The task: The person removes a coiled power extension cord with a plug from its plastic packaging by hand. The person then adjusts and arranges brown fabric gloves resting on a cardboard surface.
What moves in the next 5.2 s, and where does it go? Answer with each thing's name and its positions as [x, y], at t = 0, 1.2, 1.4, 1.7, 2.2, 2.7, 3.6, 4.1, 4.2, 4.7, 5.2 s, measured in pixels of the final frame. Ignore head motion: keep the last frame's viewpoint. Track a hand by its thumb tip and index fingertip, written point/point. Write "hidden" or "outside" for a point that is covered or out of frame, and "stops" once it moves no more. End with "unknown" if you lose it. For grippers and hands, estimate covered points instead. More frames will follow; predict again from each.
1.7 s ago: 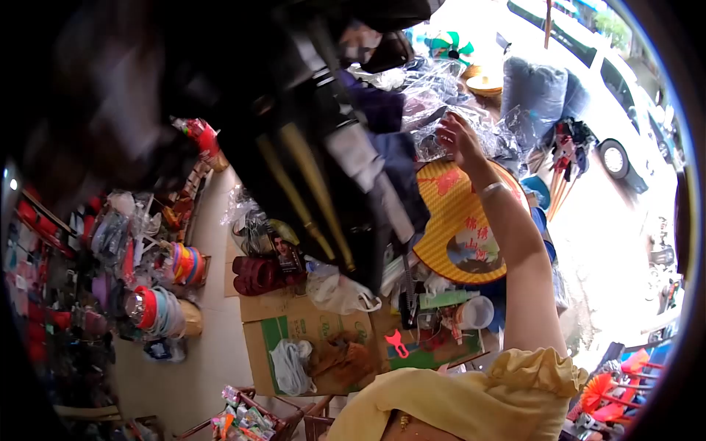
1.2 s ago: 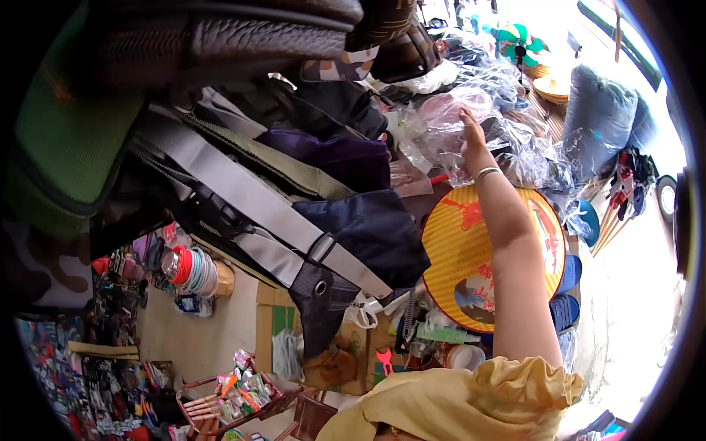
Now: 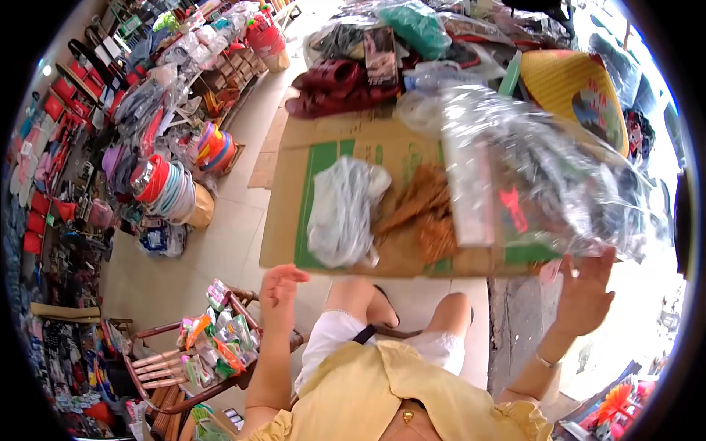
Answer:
clear plastic packaging bag with header strip: [541, 171] [301, 337] [306, 326] [307, 319] [312, 321] [289, 324] [311, 287] [293, 260] [290, 260] [296, 256] [285, 259]
left hand: [290, 280]/[292, 268] [243, 346]/[245, 341] [242, 325]/[243, 322] [232, 313]/[235, 310] [223, 311]/[226, 308] [229, 304]/[227, 298] [257, 298]/[262, 299] [244, 290]/[247, 288] [239, 288]/[240, 287] [247, 292]/[255, 290] [232, 278]/[241, 278]
right hand: [613, 301]/[609, 243] [423, 314]/[413, 303] [421, 309]/[416, 315] [430, 297]/[430, 296] [471, 293]/[453, 309] [361, 340]/[376, 293] [361, 281]/[362, 277] [361, 293]/[364, 296] [361, 294]/[364, 298] [352, 295]/[357, 295] [350, 315]/[357, 306]

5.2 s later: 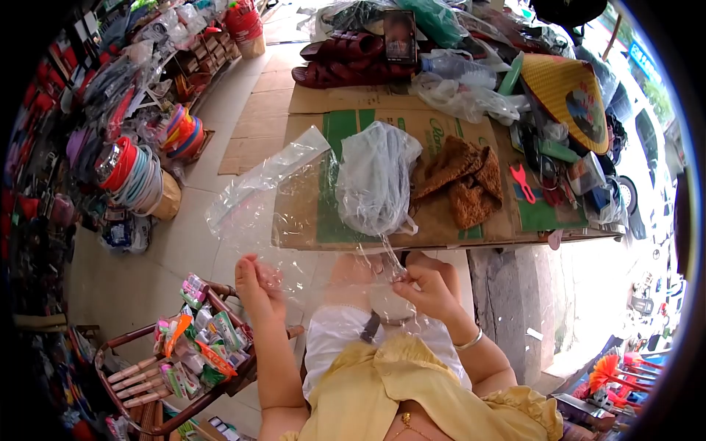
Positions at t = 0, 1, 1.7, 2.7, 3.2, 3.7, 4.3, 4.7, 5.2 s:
clear plastic packaging bag with header strip: [311, 232] [328, 206] [330, 207] [312, 225] [313, 235] [276, 285] [268, 285] [266, 283] [272, 303]
white translucent plastic bag: [377, 179] [377, 179] [377, 179] [377, 179] [377, 179] [377, 179] [377, 179] [366, 178] [390, 185]
left hand: [241, 259]/[251, 259] [315, 300]/[316, 295] [303, 295]/[301, 292] [317, 295]/[317, 295] [281, 287]/[276, 284] [299, 327]/[254, 307] [245, 302]/[243, 299] [234, 301]/[233, 297] [237, 314]/[234, 306]
right hand: [393, 290]/[396, 280] [405, 253]/[404, 258] [399, 256]/[399, 258] [340, 312]/[332, 298] [351, 311]/[354, 308] [305, 331]/[300, 323] [384, 214]/[416, 174] [361, 208]/[389, 163] [418, 200]/[410, 180]

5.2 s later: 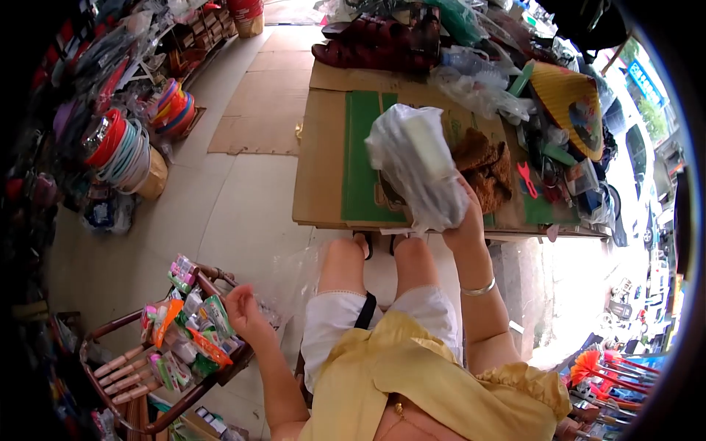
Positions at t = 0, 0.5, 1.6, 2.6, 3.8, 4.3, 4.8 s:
clear plastic packaging bag with header strip: [285, 284] [310, 279] hidden [313, 284] stops
white translucent plastic bag: [417, 168] [391, 243] [371, 285] [388, 306] [392, 313] [384, 310] [388, 303]
coiled grey extension cord with white power strip: [421, 160] [408, 240] [368, 287] [386, 308] [386, 327] [379, 323] [356, 339]
left hand: [246, 297]/[243, 288] [323, 274]/[307, 243] [323, 270]/[325, 256] [359, 285]/[364, 284] [383, 270]/[386, 269] [368, 253]/[363, 259] [390, 267]/[387, 255]
right hand: [450, 183]/[439, 164] [447, 240]/[421, 230] [389, 278]/[368, 280] [428, 282]/[391, 281] [429, 298]/[378, 300] [427, 295]/[375, 295] [407, 329]/[360, 306]

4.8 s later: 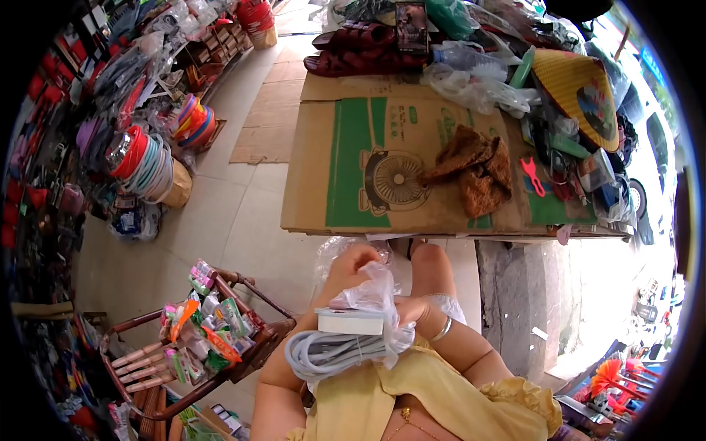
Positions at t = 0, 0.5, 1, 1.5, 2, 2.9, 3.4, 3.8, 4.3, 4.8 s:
white translucent plastic bag: [375, 309] [375, 281] [353, 310] [507, 189] [504, 76] [498, 71] [506, 68] stops
coiled grey extension cord with white power strip: [340, 342] [327, 295] [292, 292] [236, 297] [233, 294] [242, 278] [271, 289] [347, 287] [377, 268] [385, 279]
left hand: [377, 272]/[374, 261] [269, 313]/[312, 283] [269, 309]/[291, 272] [219, 303]/[230, 277] [218, 298]/[229, 272] [224, 288]/[232, 261] [238, 291]/[257, 260] [310, 301]/[333, 251] [347, 286]/[357, 231] [358, 293]/[381, 248]
right hand: [388, 335]/[349, 310] [373, 319]/[353, 275] [345, 338]/[336, 306] [513, 195]/[518, 175] [502, 84]/[510, 81] [507, 84]/[508, 80] [517, 165]/[520, 143] [514, 205]/[518, 190] [520, 205]/[524, 194] [497, 261]/[494, 226]

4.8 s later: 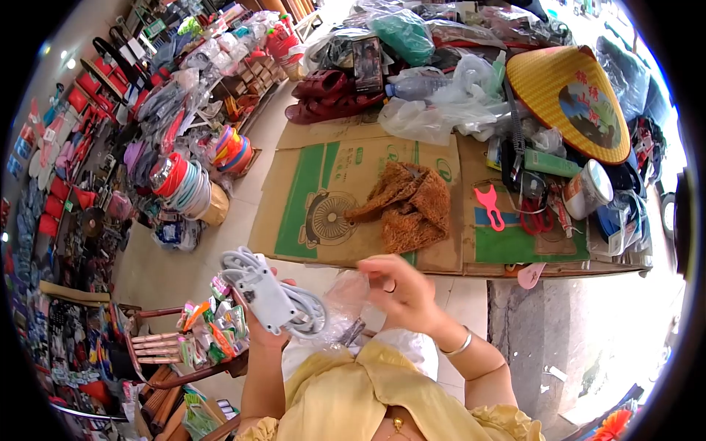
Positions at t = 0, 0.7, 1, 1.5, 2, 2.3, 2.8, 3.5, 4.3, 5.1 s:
clear plastic packaging bag with header strip: [342, 300] [342, 300] [342, 300] [342, 300] [342, 300] [342, 300] [342, 300] [231, 294] stops
coiled grey extension cord with white power strip: [271, 294] [271, 304] [265, 299] [259, 309] [296, 329] [314, 326] [329, 323] [266, 328] [264, 310] [263, 312]
left hand: [245, 298]/[274, 272] [283, 339]/[286, 304] [271, 332]/[270, 299] [262, 334]/[247, 301] [261, 332]/[251, 302] [236, 305]/[241, 289] [218, 307]/[226, 285] [209, 297]/[197, 284] [252, 337]/[246, 321] [260, 345]/[263, 337]
right hand: [368, 299]/[364, 265] [263, 323]/[263, 275] [252, 296]/[260, 273] [274, 280]/[261, 295] [304, 331]/[296, 312] [329, 328]/[313, 307] [346, 323]/[332, 301] [275, 323]/[265, 310] [275, 305]/[259, 304] [265, 309]/[263, 305]

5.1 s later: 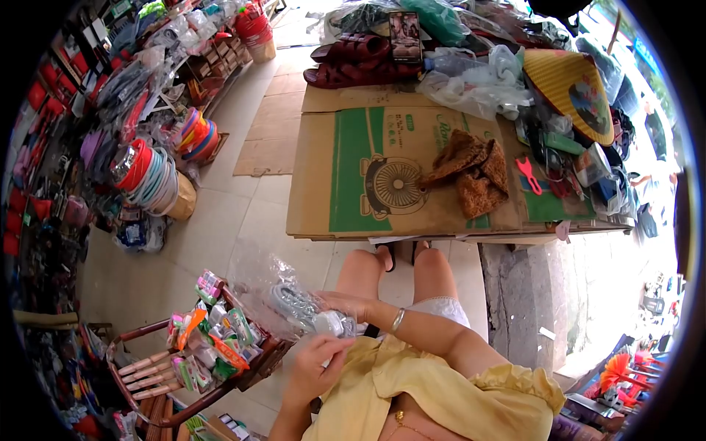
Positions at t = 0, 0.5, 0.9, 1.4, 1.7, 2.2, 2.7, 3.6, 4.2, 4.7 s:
clear plastic packaging bag with header strip: [274, 289] [301, 296] [294, 304] [307, 206] [350, 191] [362, 200] [360, 206] [358, 199] [347, 193] [336, 175]
coiled grey extension cord with white power strip: [309, 309] [298, 295] [274, 281] [296, 203] [340, 185] [359, 185] [373, 199] [358, 187] [335, 187] [324, 162]
left hand: [337, 350]/[344, 339] [366, 357]/[372, 343] [345, 389]/[350, 377] [328, 277]/[322, 243] [361, 243]/[362, 229] [356, 229]/[358, 238] [334, 226]/[336, 230] [326, 180]/[305, 146] [442, 225]/[445, 220] [407, 226]/[414, 215]
right hand: [316, 305]/[302, 301] [312, 286]/[289, 290] [280, 280]/[268, 271] [324, 235]/[308, 193] [360, 199]/[351, 166] [376, 203]/[381, 182] [405, 221]/[407, 190] [390, 227]/[407, 177] [385, 248]/[373, 225] [376, 234]/[362, 216]

